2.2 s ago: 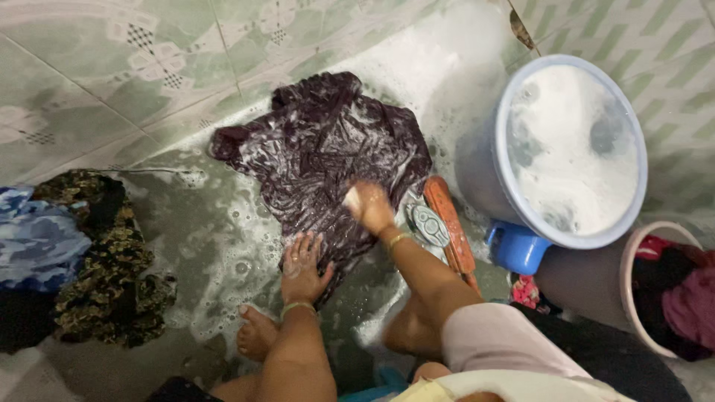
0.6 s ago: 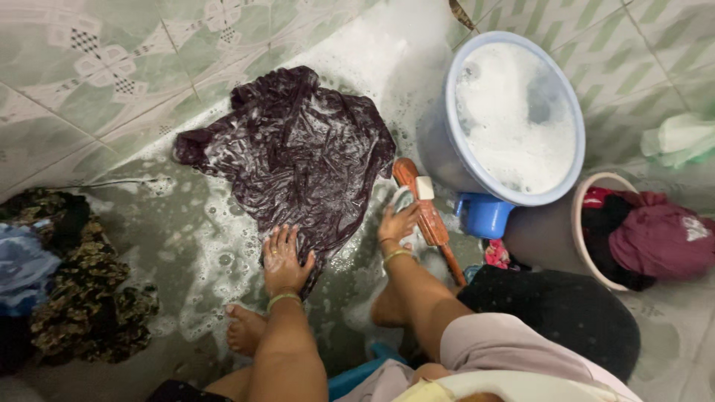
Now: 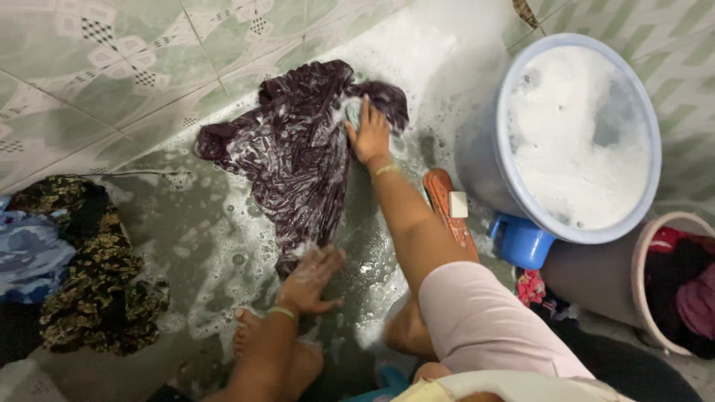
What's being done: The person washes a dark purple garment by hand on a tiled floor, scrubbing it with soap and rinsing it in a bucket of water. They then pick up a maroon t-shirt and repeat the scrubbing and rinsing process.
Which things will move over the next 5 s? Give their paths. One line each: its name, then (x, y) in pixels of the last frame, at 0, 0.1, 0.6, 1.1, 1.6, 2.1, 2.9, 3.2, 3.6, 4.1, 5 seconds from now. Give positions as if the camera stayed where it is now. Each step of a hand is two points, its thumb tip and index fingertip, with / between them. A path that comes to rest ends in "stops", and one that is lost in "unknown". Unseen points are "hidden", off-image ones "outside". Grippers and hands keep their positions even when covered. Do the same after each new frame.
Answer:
dark purple garment: (302, 151) (298, 146) (293, 145) (306, 136) (307, 128) (309, 147) (303, 176) (306, 174) (323, 160) (310, 181) (294, 186)
grey oval scrub brush: (356, 113) (348, 107) (325, 142) (364, 129) (400, 118) (412, 173) (412, 174) (411, 172) (413, 170) (406, 172) (322, 142)
left hand: (340, 301)/(340, 254) (339, 306)/(350, 261) (333, 305)/(347, 269) (334, 305)/(338, 280) (343, 221)/(336, 190) (349, 247)/(331, 235) (381, 153)/(379, 119) (338, 175)/(309, 151) (352, 165)/(321, 118) (325, 276)/(335, 263) (329, 278)/(339, 253)
right hand: (348, 118)/(370, 91) (339, 123)/(347, 93) (324, 155)/(319, 134) (280, 217)/(264, 193) (384, 123)/(400, 107) (396, 174)/(410, 149) (393, 178)/(405, 153) (392, 179)/(404, 151) (393, 178)/(404, 149) (389, 175)/(401, 148) (321, 168)/(306, 152)

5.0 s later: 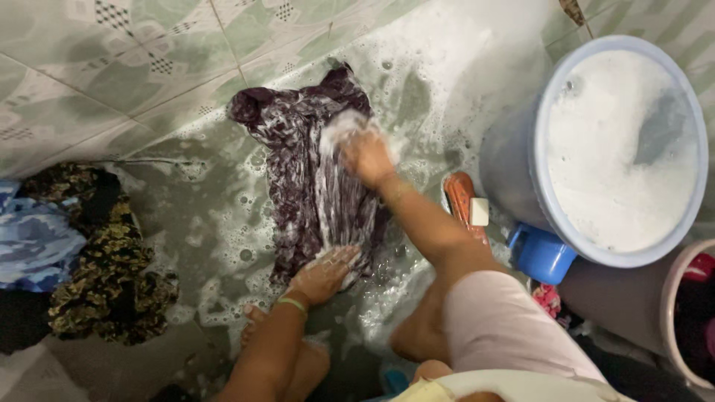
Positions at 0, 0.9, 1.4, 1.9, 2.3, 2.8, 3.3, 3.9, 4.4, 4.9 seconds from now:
dark purple garment: (317, 179) (322, 176) (338, 128) (357, 181) (349, 196) (337, 204) (348, 183) (342, 185) (361, 187) (366, 191)
grey oval scrub brush: (349, 136) (337, 82) (412, 159) (414, 163) (421, 138) (354, 116) (327, 130) (299, 144) (443, 202) (438, 235)
orange-brown wooden washing paddle: (466, 212) (466, 212) (466, 212) (466, 212) (466, 212) (466, 212) (466, 212) (466, 212) (466, 212) (475, 232)
left hand: (346, 274)/(358, 249) (343, 278)/(341, 244) (373, 241)/(362, 224) (315, 210)/(321, 187) (329, 271)/(326, 230) (325, 288)/(334, 252) (319, 287)/(327, 256) (315, 287)/(326, 253) (326, 251)/(316, 217) (370, 221)/(314, 191)
right hand: (345, 162)/(332, 145) (326, 96)/(322, 70) (400, 170)/(414, 141) (398, 170)/(414, 139) (394, 143)/(413, 121) (332, 148)/(322, 128) (315, 182)/(288, 156) (300, 163)/(290, 150) (429, 201)/(445, 188) (477, 246)/(509, 249)

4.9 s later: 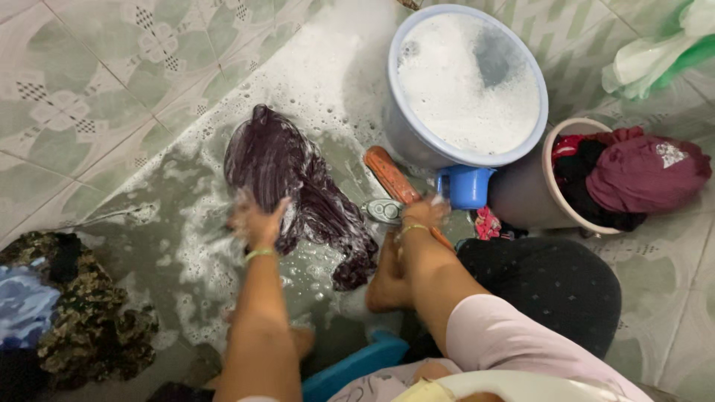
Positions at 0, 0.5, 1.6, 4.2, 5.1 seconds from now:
dark purple garment: (293, 188) (300, 178) (264, 174) stops
orange-brown wooden washing paddle: (400, 188) (398, 176) (422, 36) outside outside
left hand: (294, 202)/(242, 198) (317, 207)/(299, 194) (179, 232)/(142, 235) (273, 247)/(217, 218) (273, 248)/(218, 218)
right hand: (409, 199)/(436, 191) (420, 206)/(427, 206) (344, 118)/(334, 110) (313, 104)/(310, 107) (413, 52)/(375, 34)

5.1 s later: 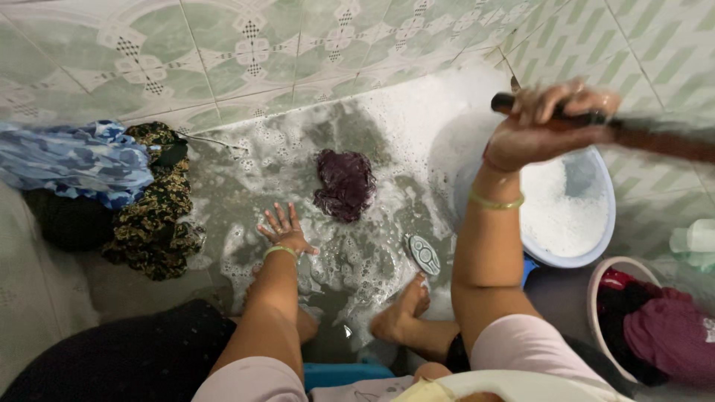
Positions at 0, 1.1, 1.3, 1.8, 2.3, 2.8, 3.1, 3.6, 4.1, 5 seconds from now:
dark purple garment: (344, 185) (344, 185) (344, 185) (344, 185) (344, 185) (344, 185) (357, 188) (603, 154) (487, 192) (505, 199)
orange-brown wooden washing paddle: (654, 138) (382, 144) (629, 67) (364, 189) (444, 223) (467, 254) stops
left hand: (317, 254)/(287, 204) (316, 254)/(287, 205) (317, 254)/(286, 206) (317, 253)/(288, 204) (318, 243)/(287, 201) (325, 221)/(295, 199) (368, 191)/(353, 174) (643, 124)/(650, 110) (522, 227)/(512, 211) (514, 188)/(502, 173)
right hand: (558, 156)/(532, 130) (380, 203)/(372, 215) (524, 142)/(502, 131) (383, 225)/(381, 236) (449, 273)/(456, 280) (496, 199)/(495, 188) (516, 233)/(519, 228) (525, 228)/(528, 222) (528, 227)/(523, 208) (540, 221)/(547, 214)

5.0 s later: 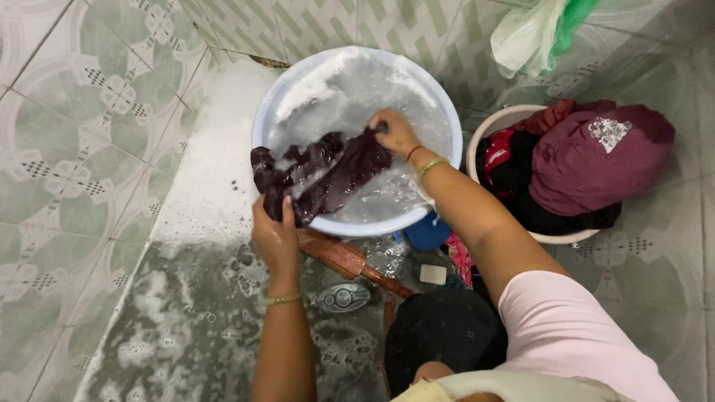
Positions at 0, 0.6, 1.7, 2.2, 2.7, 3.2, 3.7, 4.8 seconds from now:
dark purple garment: (321, 173) (312, 143) hidden (331, 149) (347, 156) (358, 145) (371, 133) (365, 139)
left hand: (288, 196)/(267, 191) (362, 175)/(353, 164) (346, 169)/(343, 166) (286, 140)/(277, 132) (338, 162)/(339, 155) (330, 157)/(321, 138) (349, 166)/(349, 135) (347, 157)/(348, 157)
right hand: (380, 135)/(378, 122) (385, 138)/(375, 115) (357, 157)/(360, 138) (379, 140)/(379, 119) (365, 169)/(359, 157) (402, 124)/(393, 118) (396, 163)/(374, 123) (376, 172)/(372, 161)

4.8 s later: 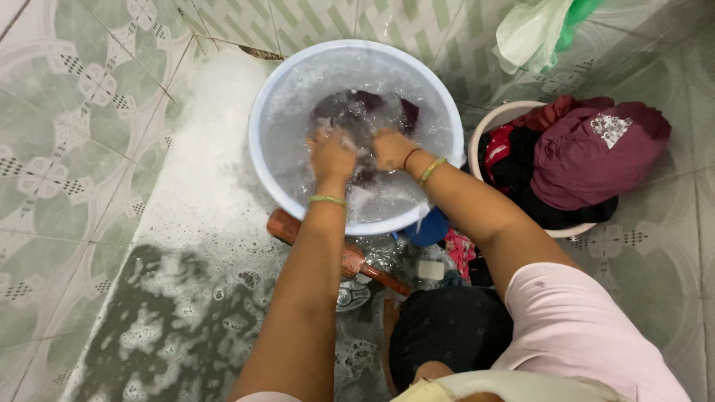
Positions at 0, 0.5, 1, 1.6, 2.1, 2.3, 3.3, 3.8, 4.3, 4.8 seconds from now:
dark purple garment: (363, 125) (343, 142) (322, 160) (376, 71) (345, 66) (327, 153) (341, 110) (333, 186) (217, 238) (180, 304)
left hand: (346, 143)/(346, 143) (336, 151)/(327, 140) (318, 168)/(309, 168) (302, 186)/(295, 174) (300, 188)/(295, 175) (300, 181)/(296, 170) (363, 182)/(287, 145) (309, 181)/(313, 151) (107, 317)/(156, 237) (65, 367)/(92, 319)
right hand: (375, 159)/(371, 148) (362, 159)/(353, 144) (352, 172)/(352, 170) outside unknown

